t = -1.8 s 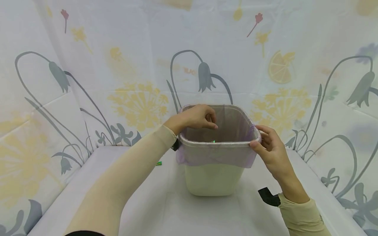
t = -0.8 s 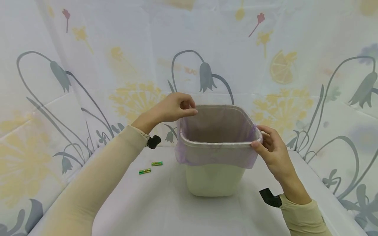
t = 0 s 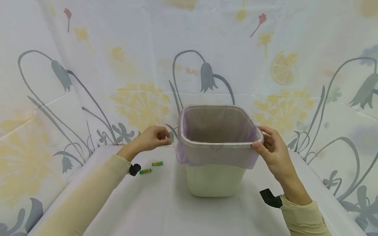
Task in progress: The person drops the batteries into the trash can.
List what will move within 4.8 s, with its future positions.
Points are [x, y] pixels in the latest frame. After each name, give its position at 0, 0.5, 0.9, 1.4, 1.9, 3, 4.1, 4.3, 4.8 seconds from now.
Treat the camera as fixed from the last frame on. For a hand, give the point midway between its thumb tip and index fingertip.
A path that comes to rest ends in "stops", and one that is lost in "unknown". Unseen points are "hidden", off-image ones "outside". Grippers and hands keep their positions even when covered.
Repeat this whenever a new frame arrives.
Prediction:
green and yellow battery: [157, 164] [157, 164] [159, 164] [160, 164] [161, 164] [164, 118] [217, 123] [217, 125] [216, 128]
left hand: [172, 141] [168, 157] [164, 161] [163, 165] [164, 166] [168, 121] [217, 126] stops

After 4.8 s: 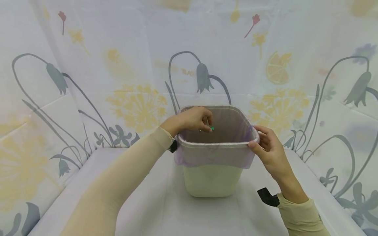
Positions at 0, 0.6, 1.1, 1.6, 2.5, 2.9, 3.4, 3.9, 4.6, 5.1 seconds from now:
left hand: [212, 129] [213, 127] [193, 116] [168, 134] [150, 169] [148, 173] [148, 175] [150, 175] [150, 176] [152, 170]

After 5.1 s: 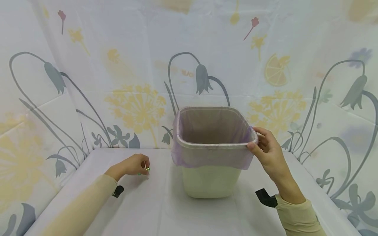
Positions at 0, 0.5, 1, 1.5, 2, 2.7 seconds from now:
green and yellow battery: [146, 170] [155, 136] [178, 110] [206, 121] [208, 127] [209, 127]
left hand: [150, 170] [160, 137] [181, 112] [207, 123] [210, 129] [210, 130]

